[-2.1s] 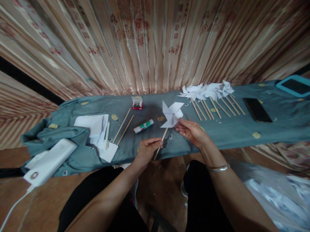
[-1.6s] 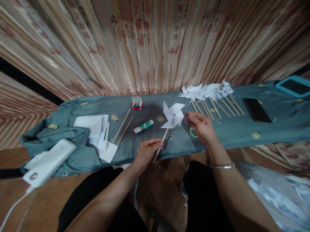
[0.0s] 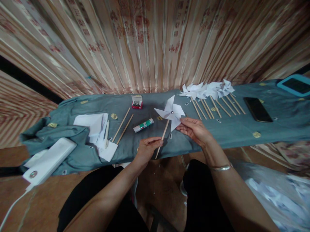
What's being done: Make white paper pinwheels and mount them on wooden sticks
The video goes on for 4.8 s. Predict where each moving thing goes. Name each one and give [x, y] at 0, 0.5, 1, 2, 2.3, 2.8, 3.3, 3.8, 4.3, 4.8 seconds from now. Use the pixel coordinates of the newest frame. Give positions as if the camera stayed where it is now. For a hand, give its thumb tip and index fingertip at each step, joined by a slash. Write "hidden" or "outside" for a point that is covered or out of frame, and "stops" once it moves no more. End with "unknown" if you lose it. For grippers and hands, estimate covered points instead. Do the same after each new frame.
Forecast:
white paper pinwheel on a wooden stick: [171, 116] [170, 116] [170, 116] [175, 120] [181, 117] [179, 114] [179, 114] [178, 115] [173, 115] [173, 114]
left hand: [165, 141]/[163, 138] [166, 141]/[164, 138] [165, 140]/[163, 138] [178, 149]/[174, 146] [181, 148]/[177, 144] [183, 143]/[178, 140] [181, 142]/[177, 139] [178, 143]/[174, 140] [175, 142]/[171, 140] [175, 142]/[172, 139]
right hand: [179, 120]/[180, 122] [175, 122]/[175, 125] [176, 123]/[174, 129] [191, 111]/[189, 114] [194, 109]/[191, 114] [195, 105]/[193, 109] [194, 105]/[192, 109] [192, 110]/[194, 115] [185, 115]/[186, 118] [180, 120]/[180, 122]

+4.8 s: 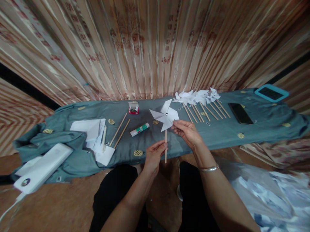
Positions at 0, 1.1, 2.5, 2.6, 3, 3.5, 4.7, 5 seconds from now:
white paper pinwheel on a wooden stick: [167, 118] [174, 122] [171, 121] [171, 121] [167, 118] [175, 122] [170, 120] [169, 120]
left hand: [170, 143]/[166, 141] [174, 147]/[170, 145] [173, 146]/[169, 144] [173, 145]/[169, 143] [169, 144]/[166, 142] [174, 148]/[171, 146] [171, 145]/[168, 144] [171, 145]/[168, 143]
right hand: [172, 123]/[173, 125] [185, 116]/[185, 119] [179, 122]/[179, 123] [178, 123]/[178, 124] [184, 117]/[182, 123] [185, 116]/[187, 119] [178, 121]/[180, 123] [176, 122]/[178, 125]

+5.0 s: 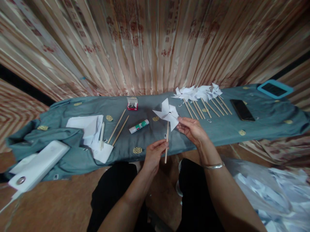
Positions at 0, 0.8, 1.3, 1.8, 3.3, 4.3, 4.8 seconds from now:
right hand: [177, 119]/[178, 121] [188, 113]/[187, 118] [183, 113]/[183, 115] [181, 114]/[184, 120] [178, 120]/[176, 128] [182, 114]/[183, 120] [182, 116]/[184, 121]

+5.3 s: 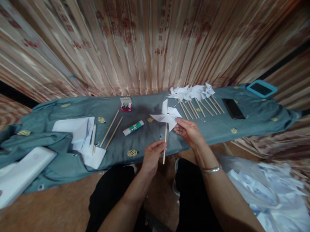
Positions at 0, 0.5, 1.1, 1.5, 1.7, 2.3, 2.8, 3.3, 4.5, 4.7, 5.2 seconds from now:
white paper pinwheel on a wooden stick: [168, 118] [166, 117] [166, 117] [163, 117] [163, 117] [167, 121] [166, 121] [165, 120] [162, 118] [161, 118] [158, 117]
left hand: [169, 143]/[166, 141] [168, 143]/[164, 141] [168, 143]/[164, 141] [165, 142]/[162, 141] [165, 144]/[162, 142] [166, 147]/[164, 145] [166, 146]/[163, 144] [166, 146]/[163, 144] [165, 145]/[161, 143] [164, 144]/[161, 142] [161, 144]/[158, 141]
right hand: [176, 119]/[176, 124] [171, 121]/[170, 125] [168, 123]/[167, 128] [174, 120]/[173, 127] [182, 116]/[181, 120] [177, 117]/[179, 120] [176, 118]/[177, 122] [174, 118]/[177, 123] [167, 121]/[169, 125] [166, 121]/[168, 126] [173, 118]/[174, 125]

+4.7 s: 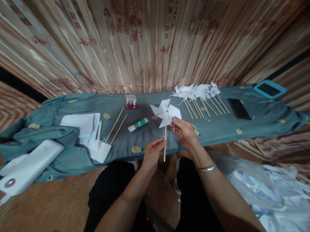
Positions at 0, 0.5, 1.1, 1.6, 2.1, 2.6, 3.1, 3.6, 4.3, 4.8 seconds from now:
white paper pinwheel on a wooden stick: [167, 115] [163, 114] [171, 118] [169, 116] [167, 117] [160, 111] [156, 109] [173, 94] [179, 91] [178, 93]
left hand: [169, 141]/[165, 139] [165, 140]/[162, 138] [170, 144]/[166, 143] [169, 143]/[165, 141] [168, 142]/[165, 140] [163, 139]/[161, 136] stops
right hand: [171, 118]/[172, 123] [179, 115]/[178, 123] [182, 114]/[185, 118] [178, 117]/[180, 119] [174, 120]/[174, 123] [158, 134]/[160, 137] [156, 133]/[160, 134] [174, 114]/[175, 117] [183, 103]/[186, 104] [179, 103]/[184, 104]

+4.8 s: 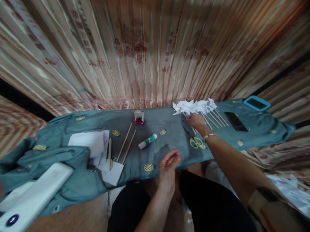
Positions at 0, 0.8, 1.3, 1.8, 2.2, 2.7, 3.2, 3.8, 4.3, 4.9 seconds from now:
white paper square: [94, 141] [94, 141] [94, 141] [94, 141] [94, 141] [95, 144] [94, 145] [158, 144] [177, 147] [176, 146]
left hand: [181, 157]/[177, 151] [179, 162]/[180, 172] unknown
right hand: [184, 117]/[188, 118] [171, 142]/[170, 142] [167, 145]/[167, 146] [167, 145]/[167, 147] [167, 147]/[167, 147] [168, 148]/[167, 147] [168, 148]/[167, 147] [174, 151]/[171, 140] [190, 156]/[186, 156] [184, 151]/[183, 151]

